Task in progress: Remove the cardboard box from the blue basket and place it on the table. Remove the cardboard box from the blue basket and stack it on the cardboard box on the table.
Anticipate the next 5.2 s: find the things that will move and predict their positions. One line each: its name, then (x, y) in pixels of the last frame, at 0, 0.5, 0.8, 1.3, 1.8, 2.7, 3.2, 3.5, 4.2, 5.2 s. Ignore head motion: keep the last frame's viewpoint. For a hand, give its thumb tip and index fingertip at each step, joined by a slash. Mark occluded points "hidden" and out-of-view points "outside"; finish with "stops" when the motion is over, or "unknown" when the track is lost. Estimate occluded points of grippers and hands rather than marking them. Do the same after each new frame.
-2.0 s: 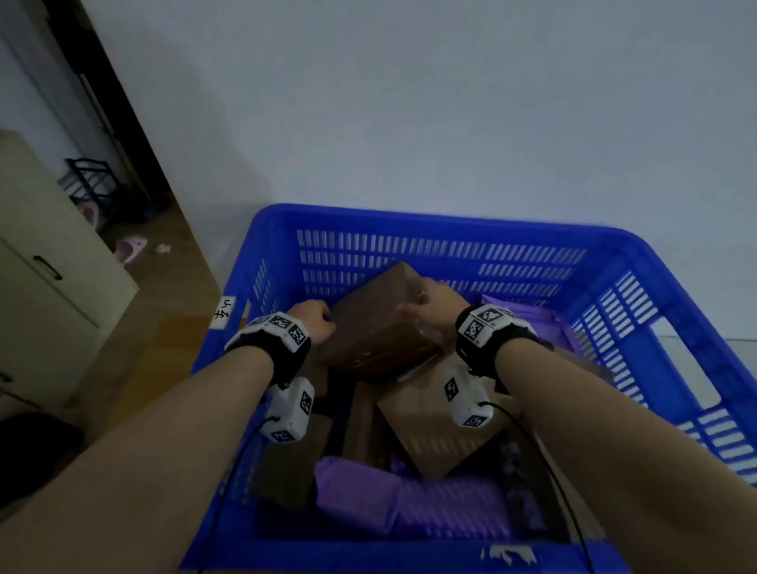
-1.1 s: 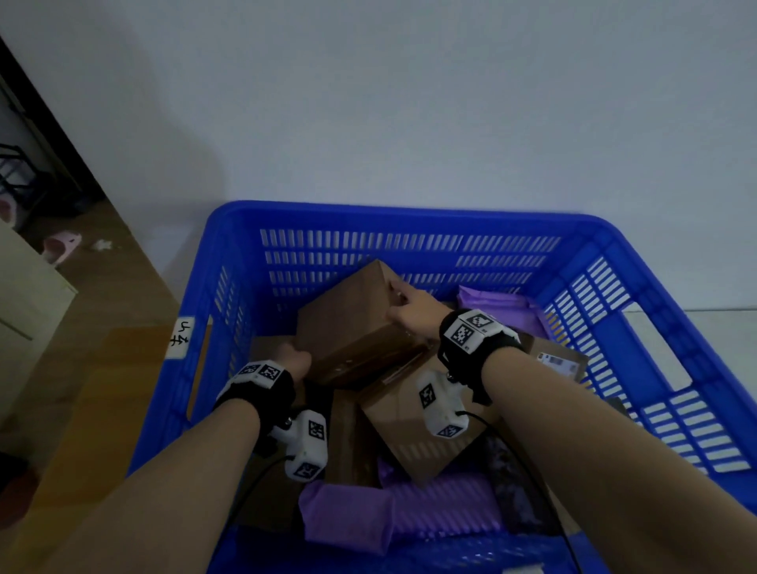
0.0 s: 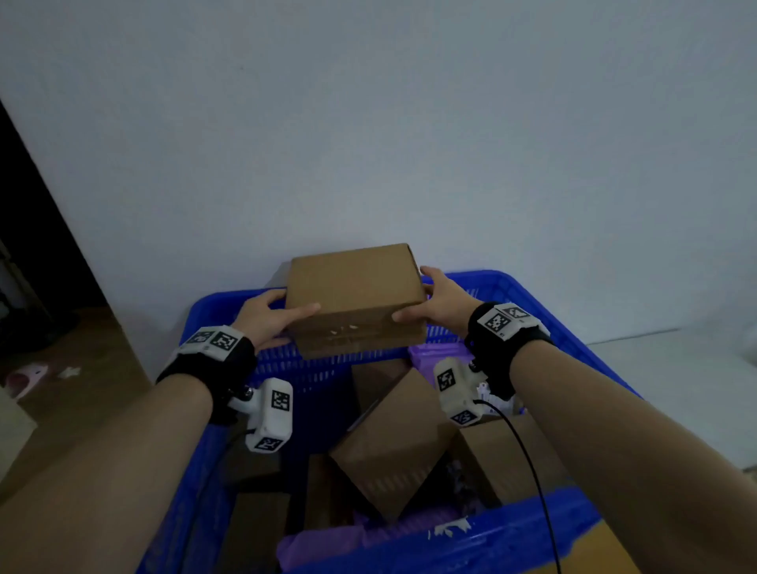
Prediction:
cardboard box with yellow-marked label: (356, 298) (380, 275) (360, 267) (383, 279) (469, 195) (714, 295) (670, 383) (656, 401) (684, 398) (657, 390)
left hand: (318, 305)/(294, 290) (348, 299)/(323, 252) (316, 248)/(304, 249) (341, 257)/(308, 233) (422, 216)/(403, 222) (661, 291)/(654, 282) (639, 382)/(630, 368) (627, 401)/(618, 384) (662, 374)/(654, 371) (548, 241)/(535, 239)
right hand: (387, 317)/(417, 271) (434, 255)/(440, 289) (429, 238)/(420, 272) (441, 275)/(438, 262) (491, 261)/(507, 239) (728, 320)/(725, 302) (705, 410)/(696, 388) (692, 429)/(685, 405) (711, 401)/(706, 397) (590, 256)/(586, 250)

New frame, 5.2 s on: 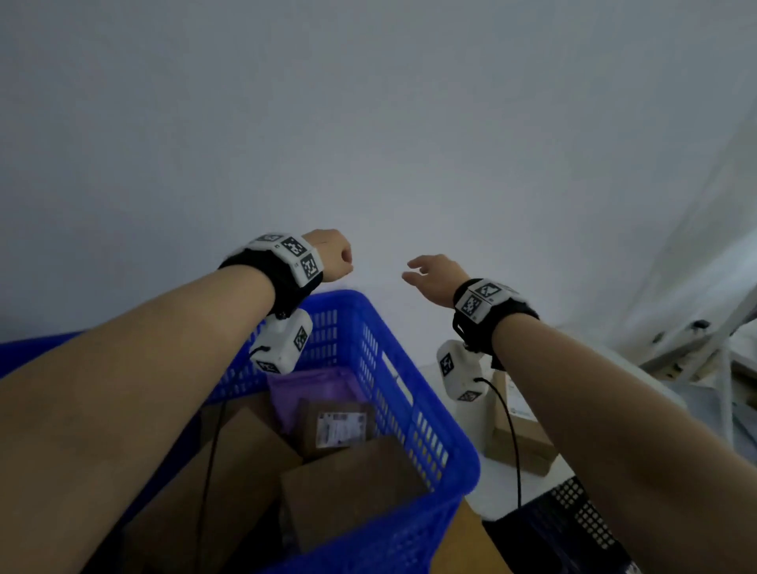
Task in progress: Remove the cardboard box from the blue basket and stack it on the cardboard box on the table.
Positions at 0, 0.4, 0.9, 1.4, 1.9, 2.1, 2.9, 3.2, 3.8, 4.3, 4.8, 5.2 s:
cardboard box with white label and torn tape marks: (213, 497) (213, 497) (213, 497) (212, 500) (205, 489) (189, 454) (121, 321) (112, 310) (100, 285) (92, 326) (112, 363) (123, 367)
left hand: (353, 262)/(350, 260) (162, 337)/(165, 334) (98, 442)/(99, 441) (145, 488)/(119, 500) (138, 485)/(132, 500) (118, 455)/(103, 461) (35, 305)/(47, 321) (14, 277)/(45, 305) (36, 297)/(33, 297) (55, 348)/(17, 275) (45, 400)/(75, 274) (52, 365)/(63, 261)
right hand: (403, 273)/(409, 266) (259, 328)/(275, 314) (200, 398)/(221, 380) (221, 432)/(247, 424) (215, 412)/(247, 411) (208, 378)/(238, 390) (202, 312)/(209, 282) (204, 329)/(207, 278) (185, 285)/(201, 268) (177, 318)/(223, 276) (182, 391)/(188, 308) (186, 369)/(193, 308)

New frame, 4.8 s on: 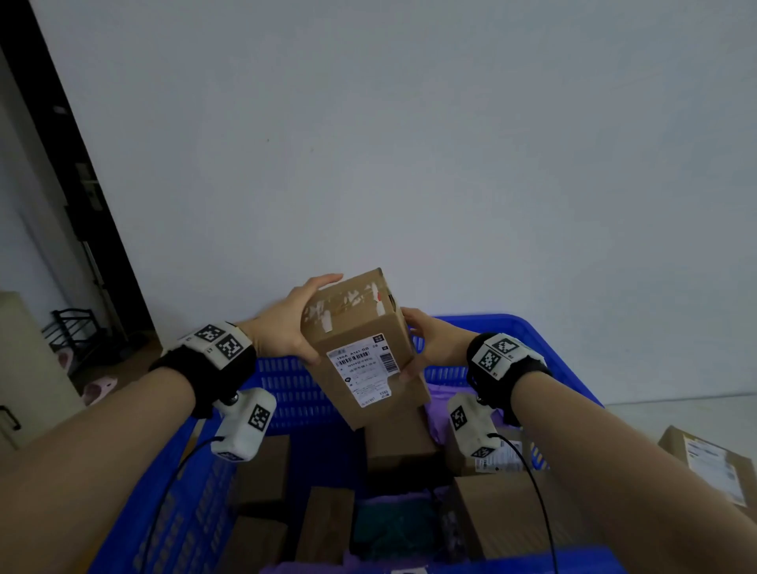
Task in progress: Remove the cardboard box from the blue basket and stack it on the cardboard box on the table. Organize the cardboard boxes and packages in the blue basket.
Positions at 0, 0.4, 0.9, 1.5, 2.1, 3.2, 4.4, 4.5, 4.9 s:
cardboard box with white label and torn tape marks: (364, 348) (367, 353) (367, 312) (416, 285) (627, 295) (755, 455) outside stops
left hand: (323, 367)/(347, 277) (320, 342)/(333, 266) (334, 320)/(329, 291) (383, 289)/(375, 266) (563, 297)/(554, 273) (704, 448)/(702, 441) (659, 331)/(647, 323) (605, 324)/(594, 316) (388, 338)/(384, 329)
right hand: (399, 381)/(394, 312) (400, 363)/(398, 313) (397, 315)/(400, 296) (454, 305)/(460, 285) (657, 335)/(660, 298) outside (705, 348)/(698, 334) (653, 337)/(646, 322) (445, 347)/(444, 331)

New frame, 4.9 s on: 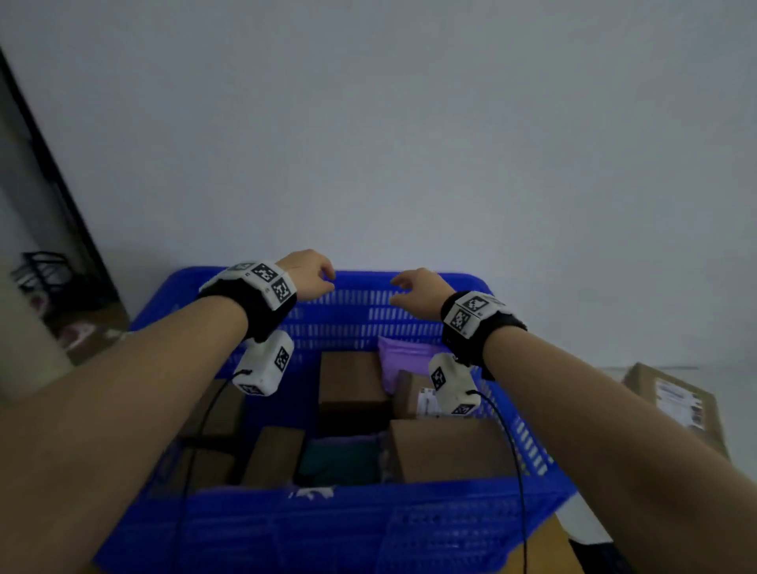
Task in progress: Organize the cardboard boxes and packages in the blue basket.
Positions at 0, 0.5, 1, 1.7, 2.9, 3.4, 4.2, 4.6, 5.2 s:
small cardboard box with white label: (216, 408) (216, 408) (223, 397) (224, 393) (239, 330) (234, 329) (236, 330) (241, 343) (234, 334)
left hand: (333, 284)/(332, 277) (217, 341)/(213, 329) (203, 416)/(201, 404) (209, 422)/(198, 421) (246, 327)/(250, 339) (235, 322)/(251, 340) (223, 372)/(224, 377) (222, 399)/(220, 399) (230, 407)/(232, 408)
right hand: (390, 297)/(393, 283) (274, 341)/(280, 329) (244, 402)/(253, 388) (244, 417)/(246, 405) (263, 372)/(267, 324) (269, 373)/(276, 320) (279, 355)/(287, 354) (272, 381)/(279, 380) (267, 386)/(273, 386)

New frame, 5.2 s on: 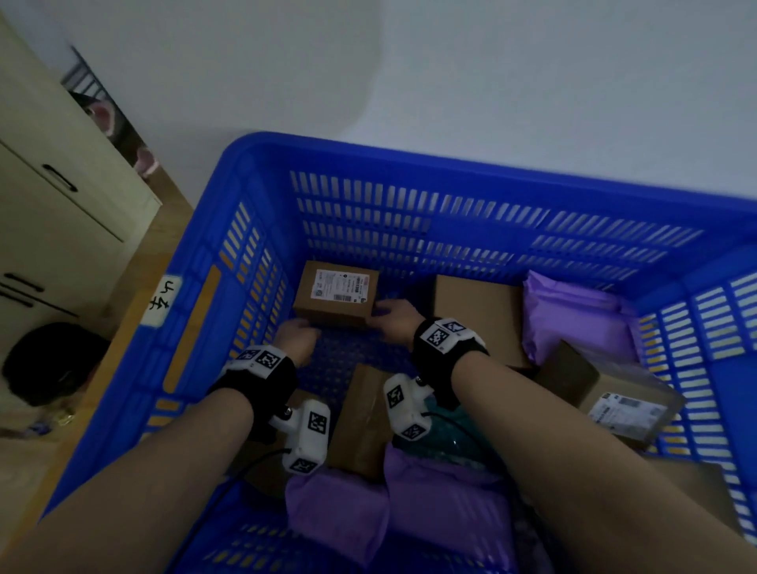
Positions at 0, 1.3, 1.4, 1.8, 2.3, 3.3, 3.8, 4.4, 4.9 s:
small cardboard box with white label: (337, 295) (331, 321) stops
flat cardboard box with large white label: (362, 421) (367, 358) (368, 354) (368, 286) (342, 273) (381, 290) (347, 343) (337, 346) (335, 351)
left hand: (319, 334)/(320, 329) (361, 307)/(354, 312) (360, 303)/(359, 308) (360, 236)/(349, 246) (332, 234)/(322, 245) (328, 294)/(313, 259) (294, 340)/(295, 331) (290, 339)/(285, 342) (296, 352)/(293, 344)
right hand: (365, 320)/(369, 311) (382, 316)/(390, 329) (381, 307)/(386, 318) (385, 271)/(393, 241) (380, 274)/(379, 241) (434, 283)/(435, 263) (385, 349)/(389, 321) (375, 359)/(368, 348) (367, 365)/(368, 358)

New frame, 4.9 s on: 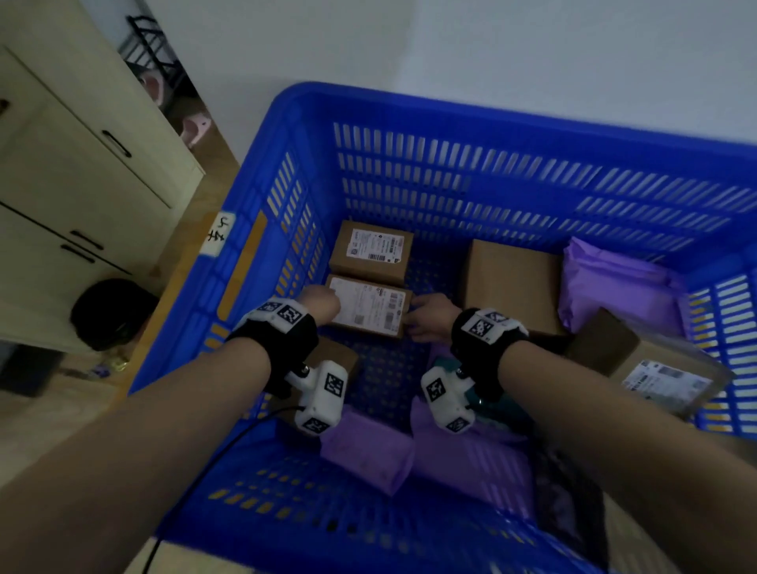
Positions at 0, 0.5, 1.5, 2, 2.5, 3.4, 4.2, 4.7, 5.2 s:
small purple package with white label: (368, 451) (365, 453) (394, 393) (418, 290) (445, 217) (385, 245) stops
small brown parcel with side label: (317, 381) (317, 381) (317, 381) (317, 381) (317, 381) (317, 381) (317, 381) (326, 374) (339, 371)
left hand: (331, 305)/(328, 300) (366, 392)/(373, 382) (399, 365)/(403, 322) (426, 253)/(409, 201) (384, 234)/(391, 221) (337, 259)/(341, 248) (319, 318)/(314, 319) (348, 346)/(315, 315) (364, 338)/(328, 310)
right hand: (398, 323)/(399, 318) (386, 455)/(379, 428) (406, 369)/(408, 343) (457, 261)/(464, 228) (496, 217)/(501, 208) (423, 281)/(417, 260) (403, 295)/(422, 280) (367, 365)/(354, 348) (368, 348)/(370, 343)

